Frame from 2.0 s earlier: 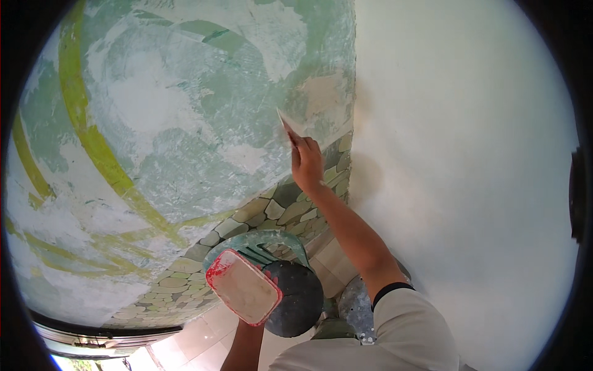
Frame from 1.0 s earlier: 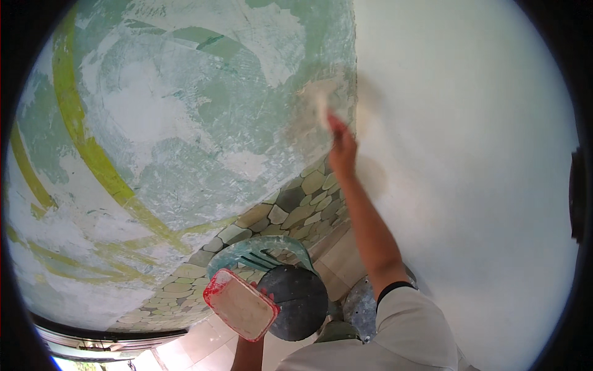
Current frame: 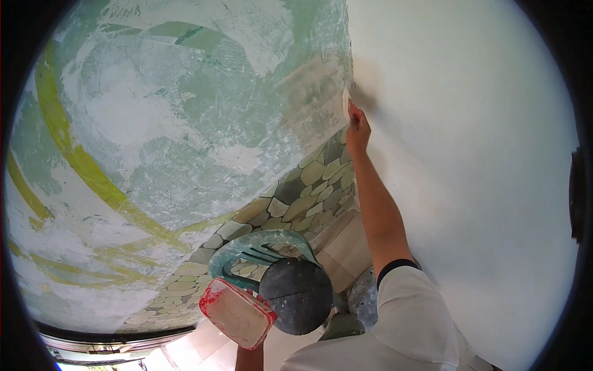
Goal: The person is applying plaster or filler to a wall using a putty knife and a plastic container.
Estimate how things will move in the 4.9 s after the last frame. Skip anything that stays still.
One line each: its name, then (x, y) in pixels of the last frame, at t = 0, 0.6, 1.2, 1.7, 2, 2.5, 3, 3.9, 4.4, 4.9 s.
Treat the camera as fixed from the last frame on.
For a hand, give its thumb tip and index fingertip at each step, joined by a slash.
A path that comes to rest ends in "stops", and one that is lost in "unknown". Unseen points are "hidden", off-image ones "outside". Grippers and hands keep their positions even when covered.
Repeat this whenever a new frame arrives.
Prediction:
red plastic putty knife: (349, 106) (336, 121) (250, 164) (273, 137) (247, 173) (265, 112) (221, 164) (286, 139) (323, 93) (342, 80)
red plastic container of plaster: (237, 311) (240, 312) (237, 314) (237, 322) (237, 321) (222, 331) (226, 316) (230, 323) stops
right hand: (352, 116)/(352, 107) (335, 132)/(334, 121) (266, 179)/(261, 160) (274, 153)/(275, 132) (253, 184)/(249, 170) (277, 134)/(280, 118) (240, 176)/(235, 160) (299, 143)/(297, 133) (326, 107)/(325, 95) (341, 91)/(339, 81)

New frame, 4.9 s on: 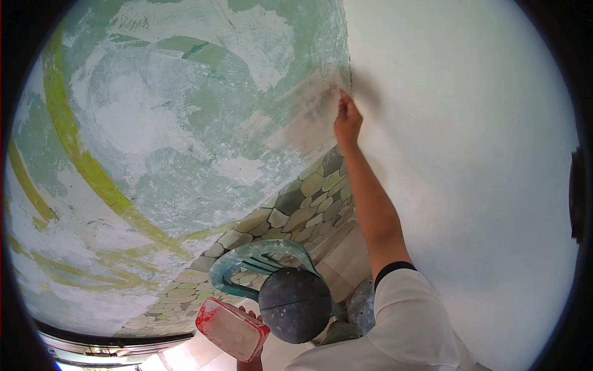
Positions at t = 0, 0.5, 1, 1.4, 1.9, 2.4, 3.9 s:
red plastic putty knife: (341, 93) (352, 109) (350, 126) (323, 149) (332, 144) (350, 76) (335, 115)
red plastic container of plaster: (231, 331) (233, 329) (232, 329) (234, 331) (236, 333) hidden (226, 345)
right hand: (340, 104)/(338, 94) (351, 120)/(351, 110) (353, 136)/(354, 127) (327, 160)/(326, 150) (334, 150)/(334, 140) (344, 89)/(346, 77) (332, 127)/(333, 114)

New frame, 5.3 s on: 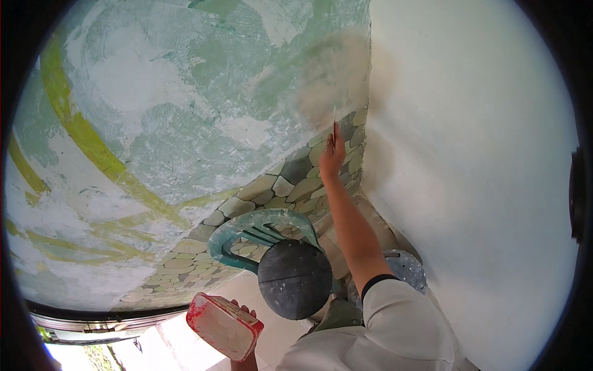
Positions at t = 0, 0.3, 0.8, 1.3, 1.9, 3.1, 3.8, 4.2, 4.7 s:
red plastic putty knife: (335, 126) (273, 152) (334, 121) (313, 139) (260, 168) (274, 99) (280, 127) (285, 138) (265, 145)
red plastic container of plaster: (224, 326) (226, 326) (226, 326) (226, 326) hidden (215, 335) stops
right hand: (324, 137)/(328, 124) (274, 164)/(275, 148) (335, 128)/(333, 120) (319, 149)/(317, 140) (274, 175)/(269, 164) (272, 114)/(270, 98) (278, 139)/(279, 123) (285, 152)/(284, 137) (274, 158)/(270, 146)

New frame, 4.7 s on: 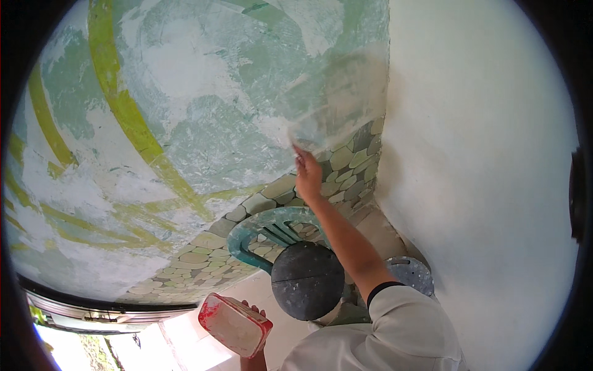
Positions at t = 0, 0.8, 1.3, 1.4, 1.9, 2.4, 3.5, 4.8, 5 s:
red plastic putty knife: (295, 146) (290, 170) (297, 160) (276, 173) (279, 159) (311, 144) (316, 133) (298, 177) (315, 137)
red plastic container of plaster: (235, 326) (238, 323) (239, 324) (240, 322) (236, 328) (231, 334) (229, 335) (199, 324) (201, 328)
left hand: (217, 332)/(229, 303) (223, 326)/(235, 299) (221, 329)/(235, 301) (222, 327)/(236, 298) (218, 334)/(232, 305) (216, 340)/(226, 312) (211, 340)/(221, 313) (187, 328)/(198, 308) (192, 331)/(200, 312)
right hand: (302, 158)/(299, 147) (298, 179)/(295, 166) (300, 171)/(297, 161) (289, 180)/(284, 170) (276, 170)/(279, 154) (303, 158)/(305, 146) (304, 143)/(307, 130) (301, 182)/(302, 170) (311, 141)/(317, 126)

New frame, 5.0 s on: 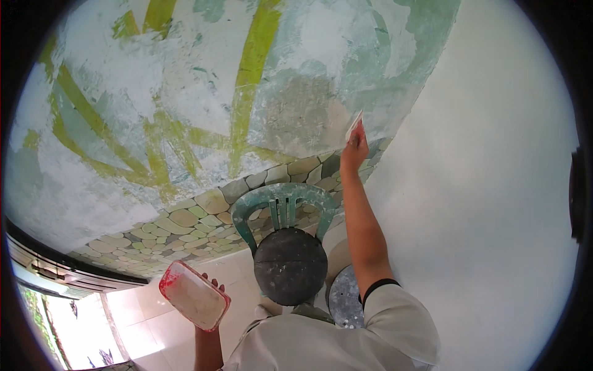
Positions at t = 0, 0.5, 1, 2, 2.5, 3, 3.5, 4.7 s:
red plastic putty knife: (356, 131) (296, 130) (291, 171) (200, 289) (192, 300) (202, 297) (231, 275) (322, 82)
red plastic container of plaster: (195, 295) (209, 297) (231, 293) (198, 289) (187, 290) (184, 288) (209, 276) (217, 270)
left hand: (183, 298)/(195, 275) (202, 298)/(207, 275) (214, 297)/(227, 271) (167, 293)/(179, 267) (156, 293)/(170, 270) (156, 295)/(171, 272) (176, 276)/(196, 257) (192, 271)/(211, 248)
right hand: (352, 133)/(359, 124) (302, 140)/(303, 127) (306, 170)/(300, 168) (211, 294)/(206, 283) (201, 309)/(200, 297) (211, 302)/(212, 289) (244, 280)/(245, 268) (306, 99)/(322, 84)

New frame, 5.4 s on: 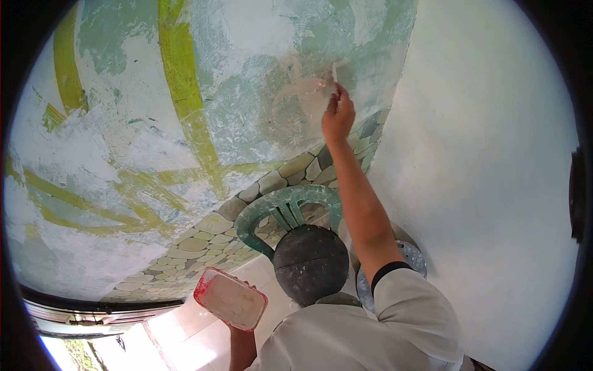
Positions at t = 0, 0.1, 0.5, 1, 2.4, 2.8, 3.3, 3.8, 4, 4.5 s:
red plastic putty knife: (335, 80) (316, 93) (257, 145) (295, 132) (281, 162) (293, 171) (224, 187) (324, 133) (287, 153) (315, 152)
red plastic container of plaster: (231, 299) (230, 300) (230, 299) (225, 303) (224, 306) (220, 311) (213, 316) (221, 310) (223, 308) (231, 303)
left hand: (209, 307)/(222, 279) (210, 308)/(223, 280) (209, 307)/(223, 279) (204, 310)/(219, 283) (203, 313)/(216, 286) (201, 320)/(213, 291) (195, 321)/(207, 296) (204, 316)/(214, 291) (207, 313)/(218, 287) (214, 306)/(228, 284)
right hand: (333, 96)/(333, 86) (314, 104)/(315, 92) (269, 155)/(266, 145) (290, 143)/(293, 131) (295, 165)/(289, 159) (298, 179)/(296, 172) (231, 195)/(231, 182) (321, 146)/(322, 138) (285, 163)/(287, 152) (310, 162)/(311, 154)

